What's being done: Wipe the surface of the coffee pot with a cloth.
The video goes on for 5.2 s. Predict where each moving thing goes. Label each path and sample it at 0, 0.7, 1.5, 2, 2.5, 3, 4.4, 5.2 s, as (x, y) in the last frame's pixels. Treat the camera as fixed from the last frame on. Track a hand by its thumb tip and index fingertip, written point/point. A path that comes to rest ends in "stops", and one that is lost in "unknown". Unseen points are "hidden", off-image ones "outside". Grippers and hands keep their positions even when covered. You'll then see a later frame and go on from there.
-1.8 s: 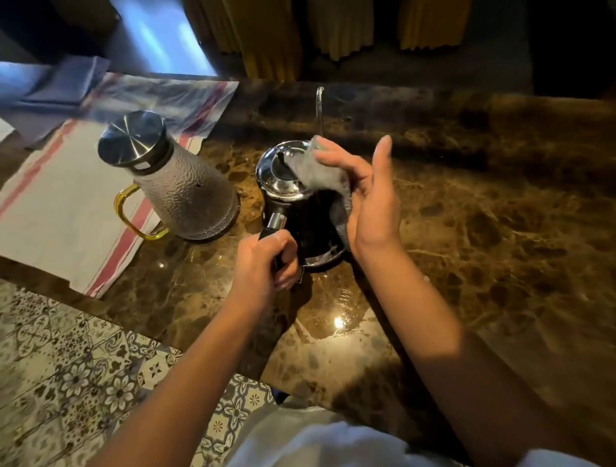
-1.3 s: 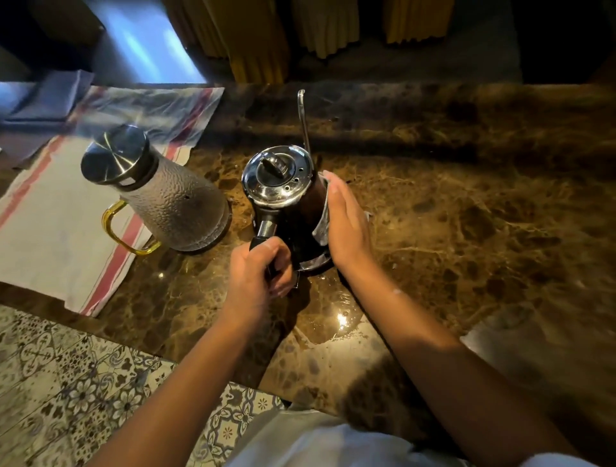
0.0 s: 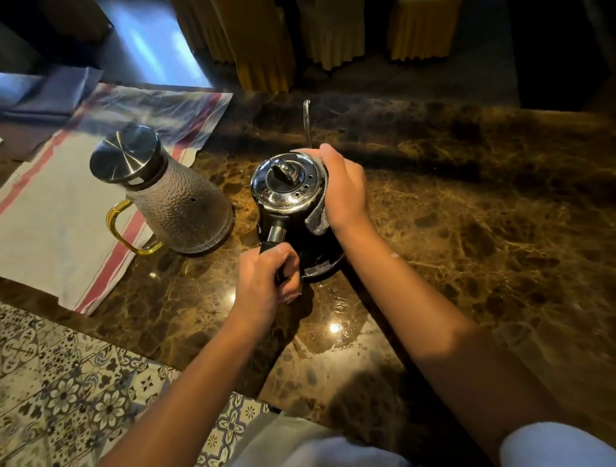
grey cleaning cloth: (319, 214) (318, 237) (317, 226) (328, 261) (329, 258) (318, 241) (371, 173) (314, 277)
left hand: (289, 249)/(291, 278) (290, 249)/(291, 278) (291, 244)/(292, 279) (286, 247)/(291, 274) (282, 239)/(286, 252) (319, 159)/(314, 143) (319, 161)/(310, 157) (317, 167)/(315, 159)
right hand: (321, 147)/(290, 161) (329, 208)/(326, 169) (297, 219)/(335, 177) (312, 262)/(350, 207) (315, 263)/(348, 206) (293, 248)/(340, 190) (354, 165)/(363, 161) (312, 269)/(315, 259)

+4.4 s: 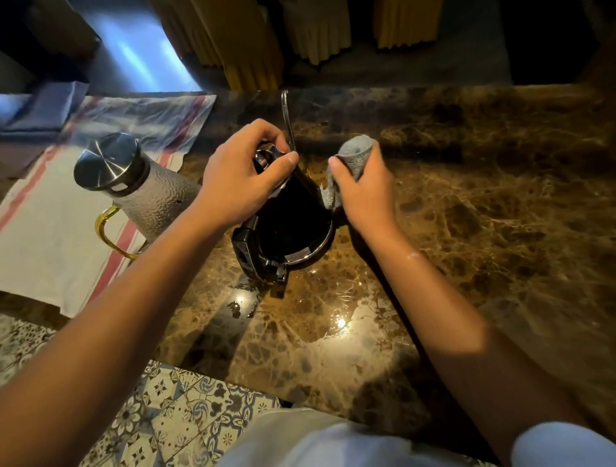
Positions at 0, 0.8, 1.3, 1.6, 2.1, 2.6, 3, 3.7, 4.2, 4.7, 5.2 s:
black gooseneck coffee pot: (287, 212) (289, 210) (288, 211) (290, 215) (293, 222) (297, 219) (290, 219) (288, 220) (286, 222) (295, 226) (294, 234)
grey cleaning cloth: (350, 162) (301, 267) (315, 240) (332, 230) (344, 201) (329, 188) (309, 205) (268, 259) (332, 277) (352, 195) (368, 220)
left hand: (294, 153)/(285, 149) (292, 159)/(290, 151) (295, 173)/(304, 159) (297, 183)/(308, 176) (306, 192)/(310, 167) (292, 190)/(300, 150) (280, 183)/(298, 155) (278, 181)/(298, 166) (271, 187)/(297, 170) (309, 205)/(305, 172) (303, 213)/(310, 179)
right hand: (332, 155)/(342, 150) (299, 260)/(300, 250) (317, 239)/(322, 234) (343, 224)/(341, 217) (336, 206)/(329, 201) (327, 183)/(325, 186) (318, 205)/(318, 202) (280, 252)/(281, 254) (340, 251)/(337, 251) (350, 161)/(336, 159) (362, 184)/(350, 180)

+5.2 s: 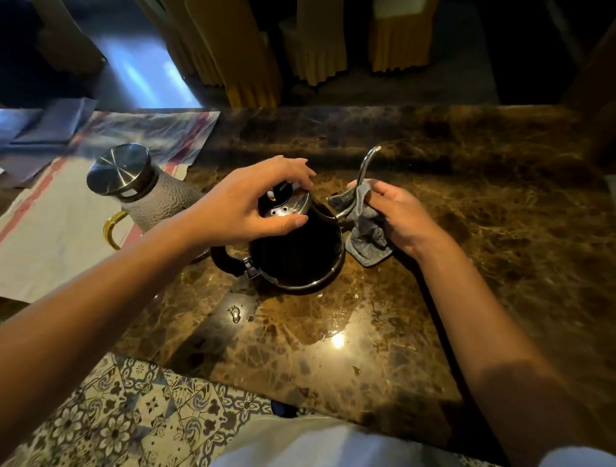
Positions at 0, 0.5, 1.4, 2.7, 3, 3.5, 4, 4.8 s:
grey cleaning cloth: (364, 226) (372, 258) (309, 299) (366, 243) (380, 262) (352, 336) (394, 228) (324, 216)
left hand: (303, 216)/(310, 185) (305, 228)/(307, 190) (304, 218)/(305, 188) (310, 202)/(298, 160) (318, 203)/(298, 160) (315, 194)/(296, 155) (302, 203)/(296, 168) (302, 203)/(297, 167)
right hand: (357, 192)/(346, 189) (373, 229)/(373, 220) (317, 284)/(321, 289) (387, 220)/(376, 206) (364, 212)/(354, 209) (317, 284)/(312, 271) (400, 149)/(401, 146) (322, 225)/(327, 205)

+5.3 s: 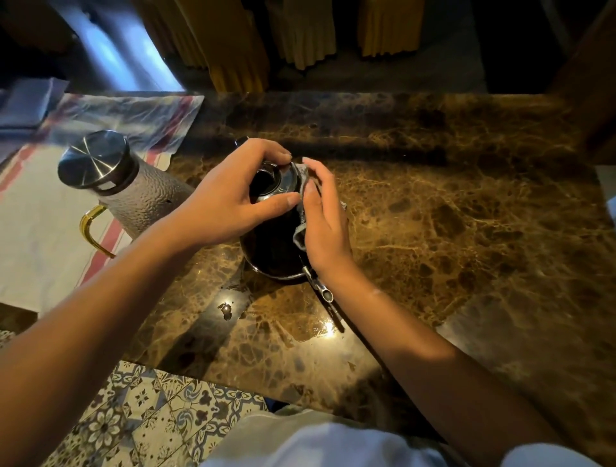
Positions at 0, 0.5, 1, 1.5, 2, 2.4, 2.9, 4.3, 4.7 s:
black gooseneck coffee pot: (281, 223) (280, 223) (279, 222) (279, 221) (281, 221) (281, 222) (287, 225) (294, 220) (296, 219)
grey cleaning cloth: (302, 212) (311, 203) (303, 190) (314, 223) (329, 248) (343, 231) (294, 271) (323, 185) (333, 196)
left hand: (296, 194)/(288, 158) (297, 194)/(289, 159) (296, 184)/(288, 159) (298, 189)/(287, 160) (294, 189)/(285, 159) (295, 190)/(287, 161) (302, 195)/(296, 166) (298, 183)/(309, 171) (300, 182)/(309, 167)
right hand: (307, 184)/(301, 165) (313, 184)/(302, 177) (308, 173)/(286, 171) (315, 209)/(314, 191) (305, 269)/(317, 193) (347, 208)/(336, 196) (289, 265)/(273, 253) (343, 164)/(316, 168) (345, 193)/(329, 190)

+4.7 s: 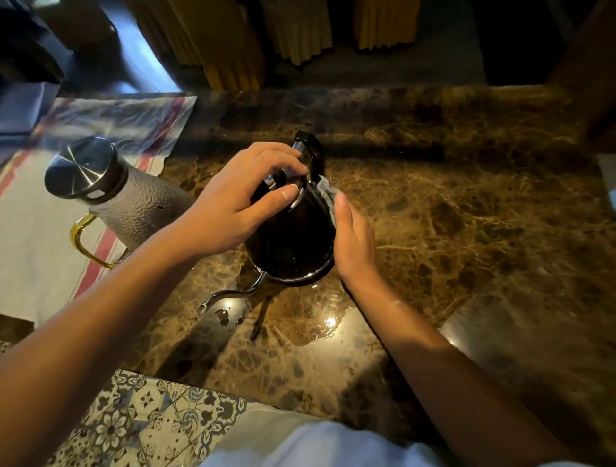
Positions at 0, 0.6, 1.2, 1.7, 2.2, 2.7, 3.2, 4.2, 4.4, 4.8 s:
grey cleaning cloth: (328, 197) (322, 182) (335, 216) (319, 187) (320, 265) (344, 244) (330, 206) (332, 205) (337, 235) (297, 286)
left hand: (292, 186)/(301, 170) (293, 188)/(302, 169) (292, 188)/(304, 169) (299, 188)/(303, 166) (297, 185)/(299, 165) (295, 190)/(298, 169) (295, 193)/(303, 177) (296, 190)/(302, 176) (300, 185)/(302, 170) (306, 176)/(305, 161)
right hand: (340, 195)/(324, 191) (328, 190)/(314, 186) (324, 228)/(330, 207) (319, 186)/(305, 180) (309, 269)/(314, 266) (342, 234)/(341, 217) (335, 194)/(320, 192) (330, 190)/(325, 205) (338, 231)/(338, 222) (307, 276)/(304, 270)

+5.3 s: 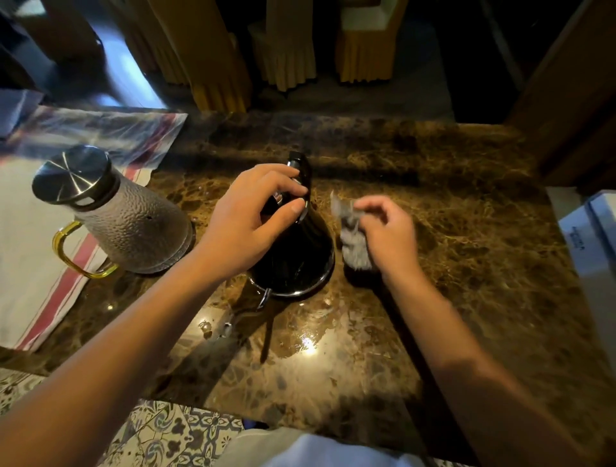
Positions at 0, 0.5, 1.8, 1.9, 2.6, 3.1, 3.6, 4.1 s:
black gooseneck coffee pot: (290, 239) (296, 249) (312, 237) (311, 237) (314, 237) stops
grey cleaning cloth: (353, 236) (335, 209) (309, 300) (321, 298) (335, 282) (315, 310) (321, 302) (339, 299)
left hand: (299, 203)/(302, 190) (313, 224)/(304, 186) (334, 200)/(310, 174) (334, 200)/(311, 174) stops
right hand: (363, 219)/(354, 205) (329, 194)/(313, 171) (316, 307)/(305, 301) (326, 303)/(316, 300) (334, 285)/(328, 280) (308, 310)/(300, 312) (317, 288)/(320, 288) (330, 279)/(336, 275)

